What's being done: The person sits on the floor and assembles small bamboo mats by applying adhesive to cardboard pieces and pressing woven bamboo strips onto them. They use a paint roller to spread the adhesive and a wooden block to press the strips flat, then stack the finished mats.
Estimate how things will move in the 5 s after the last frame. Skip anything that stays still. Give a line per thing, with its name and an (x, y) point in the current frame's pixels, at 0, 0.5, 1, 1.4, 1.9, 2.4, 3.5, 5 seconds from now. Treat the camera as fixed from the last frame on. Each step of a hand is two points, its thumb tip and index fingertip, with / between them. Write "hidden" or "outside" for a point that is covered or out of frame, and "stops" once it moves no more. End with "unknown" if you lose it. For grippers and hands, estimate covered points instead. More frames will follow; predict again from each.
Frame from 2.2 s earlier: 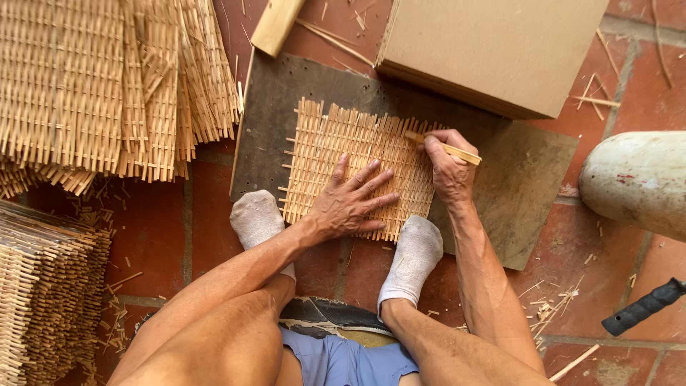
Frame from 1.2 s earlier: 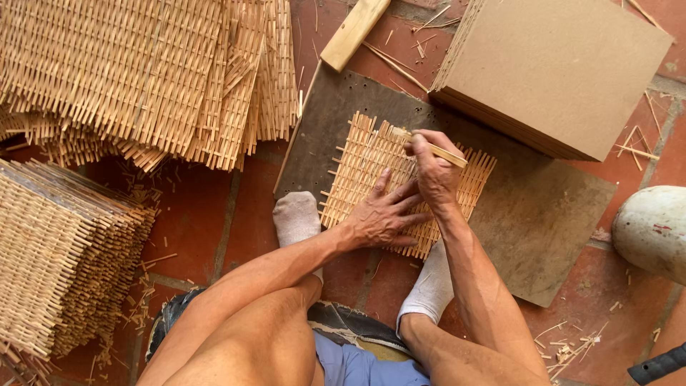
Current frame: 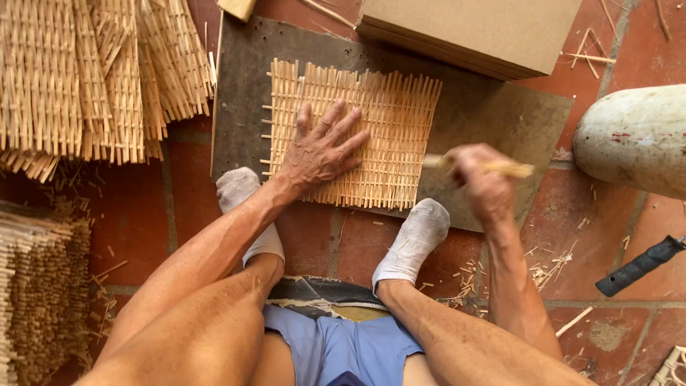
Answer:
flat bamboo applicator stick: (479, 165) (434, 198) (448, 190) (436, 154) (453, 174) (418, 197) (398, 196) (370, 187)
left hand: (363, 165)/(365, 130) (376, 174)/(389, 138) (379, 173)/(391, 137) (380, 168)/(390, 129) (383, 162)/(392, 121) (392, 161)/(407, 122) (395, 161)/(419, 131) (382, 155)/(403, 118)
right hand: (464, 149)/(450, 164) (419, 191)/(414, 196) (434, 174)/(427, 179) (422, 146)/(418, 133) (438, 163)/(429, 161) (395, 194)/(394, 196) (375, 188)/(374, 189) (348, 183)/(350, 187)

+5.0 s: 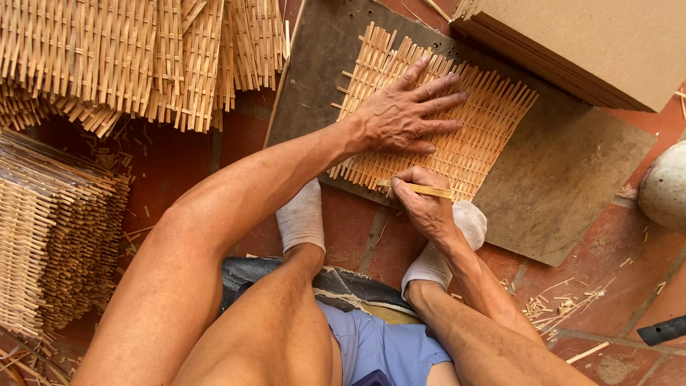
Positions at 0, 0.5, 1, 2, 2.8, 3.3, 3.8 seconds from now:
flat bamboo applicator stick: (416, 189) (422, 186) (503, 187) (513, 165) (502, 162) (513, 256) (512, 285)
paint roller with black handle: (667, 329) (667, 329) (667, 329) (667, 329) (667, 329) (667, 329) outside
left hand: (436, 159)/(465, 123) (417, 149)/(450, 105) (403, 148)/(433, 108) (383, 144)/(384, 85) (380, 119)/(386, 78) (400, 206)/(419, 174) (377, 185)/(389, 162)
right hand: (396, 182)/(396, 186) (396, 178)/(396, 182) (476, 171)/(469, 177) (498, 172)/(492, 171) (468, 166)/(473, 169) (506, 255)/(526, 247) (619, 271)/(642, 290)

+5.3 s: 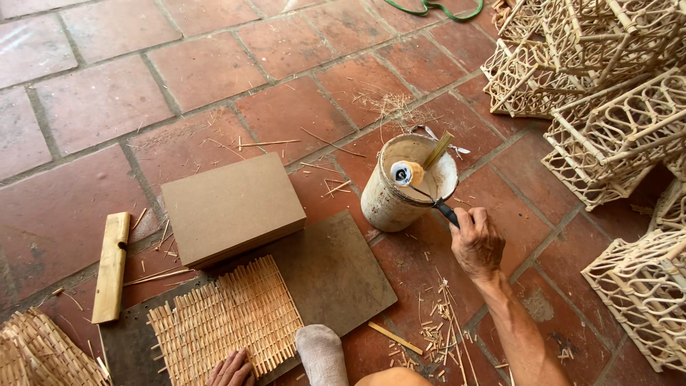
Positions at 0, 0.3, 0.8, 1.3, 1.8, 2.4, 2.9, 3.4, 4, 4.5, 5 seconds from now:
paint roller with black handle: (441, 205) (438, 205) (447, 200) (454, 190) (449, 196) (406, 185) (270, 187) (242, 180) (231, 169) (235, 155) (313, 151)
left hand: (260, 364)/(257, 349) (259, 362)/(256, 346) (257, 374)/(258, 347) (262, 375)/(262, 347) (263, 378)/(263, 349) (263, 380)/(261, 360) (266, 382)/(265, 364) outside/(265, 370) outside/(270, 372) outside/(270, 374) outside/(268, 370)
right hand: (451, 224)/(458, 212) (444, 226)/(454, 214) (459, 213)/(457, 210) (464, 209)/(471, 196) (462, 214)/(467, 206) (442, 193)/(431, 208) (301, 188)/(296, 180) (268, 178)/(264, 172) (254, 165)/(254, 157) (253, 157)/(258, 153) (332, 150)/(332, 145)

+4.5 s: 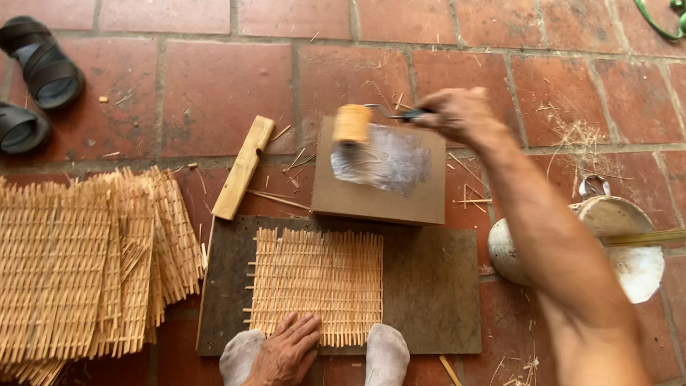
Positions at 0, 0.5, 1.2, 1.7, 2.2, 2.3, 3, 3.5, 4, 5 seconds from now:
paint roller with black handle: (402, 116) (484, 153) (467, 182) (492, 201) (431, 181) (467, 217) (460, 254) (411, 182) (365, 160) (386, 242)
right hand: (415, 125)/(418, 122) (501, 160)/(499, 154) (483, 190)/(478, 175) (505, 212)/(503, 200) (440, 196)/(457, 193) (472, 237)/(483, 238) (460, 268)/(461, 263) (406, 197)/(412, 200) (364, 169)/(371, 178) (391, 259)/(392, 251)

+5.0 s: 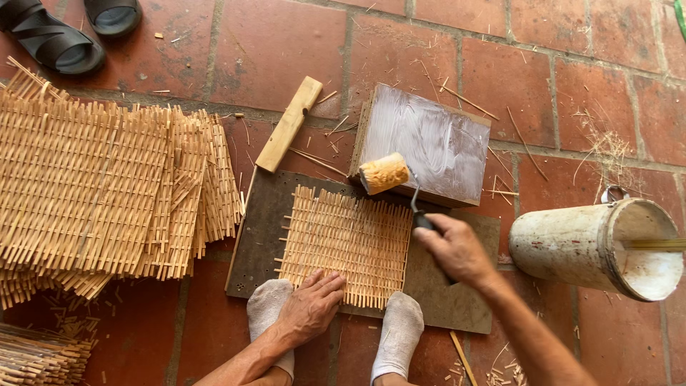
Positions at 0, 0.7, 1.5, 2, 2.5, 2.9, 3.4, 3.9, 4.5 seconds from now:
paint roller with black handle: (418, 217) (560, 190) (561, 157) (517, 135) (446, 78) (529, 106) (431, 108) (574, 162) (551, 183)
left hand: (338, 303)/(342, 292) (335, 304)/(339, 292) (333, 306)/(336, 296) (330, 307)/(335, 294) (328, 309)/(331, 298) (323, 312)/(327, 300) (322, 308)/(325, 296) (328, 305)/(332, 294) (326, 301)/(329, 288)
right hand: (422, 232)/(421, 226) (562, 198)/(569, 195) (562, 157)/(584, 166) (514, 134)/(537, 145) (454, 82)/(475, 88) (534, 109)/(553, 117) (432, 109)/(448, 116) (571, 165)/(592, 176) (545, 182)/(568, 196)

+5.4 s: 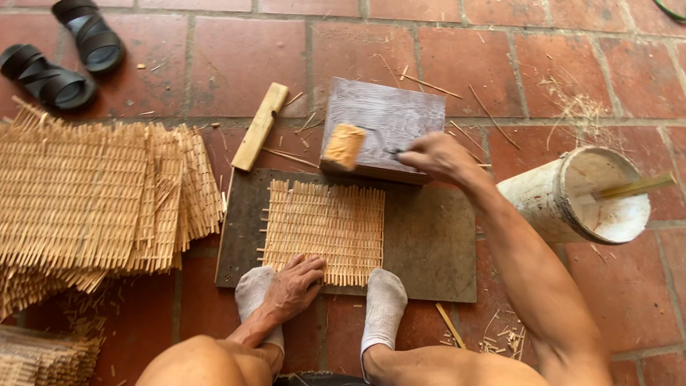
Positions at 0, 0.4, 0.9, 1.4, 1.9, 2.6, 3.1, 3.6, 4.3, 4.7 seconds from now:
woven bamboo mat: (324, 233) (324, 233) (324, 233) (324, 233) (324, 233) (324, 233) (324, 234) (329, 224) (356, 199) (333, 194)
paint roller with black handle: (396, 154) (491, 175) (623, 246) (579, 277) stops
thin bamboo strip: hidden hidden hidden hidden (384, 269) (384, 269) (384, 269) (399, 266) (430, 260) (464, 229)
left hand: (318, 285)/(322, 274) (318, 287)/(321, 274) (315, 286)/(317, 273) (317, 284)/(320, 271) (297, 114)/(300, 132) (256, 223)/(251, 218) (264, 221)/(263, 220) (245, 222)/(252, 221) (250, 211)/(250, 197) (231, 207)/(232, 194)
right hand: (400, 157)/(404, 158) (494, 176)/(512, 181) (622, 254)/(614, 253) (563, 312)/(590, 306) (483, 140)/(476, 147) (392, 244)/(394, 238) (384, 242)/(385, 240) (396, 244)/(397, 236) (436, 242)/(434, 229) (470, 237)/(474, 235)

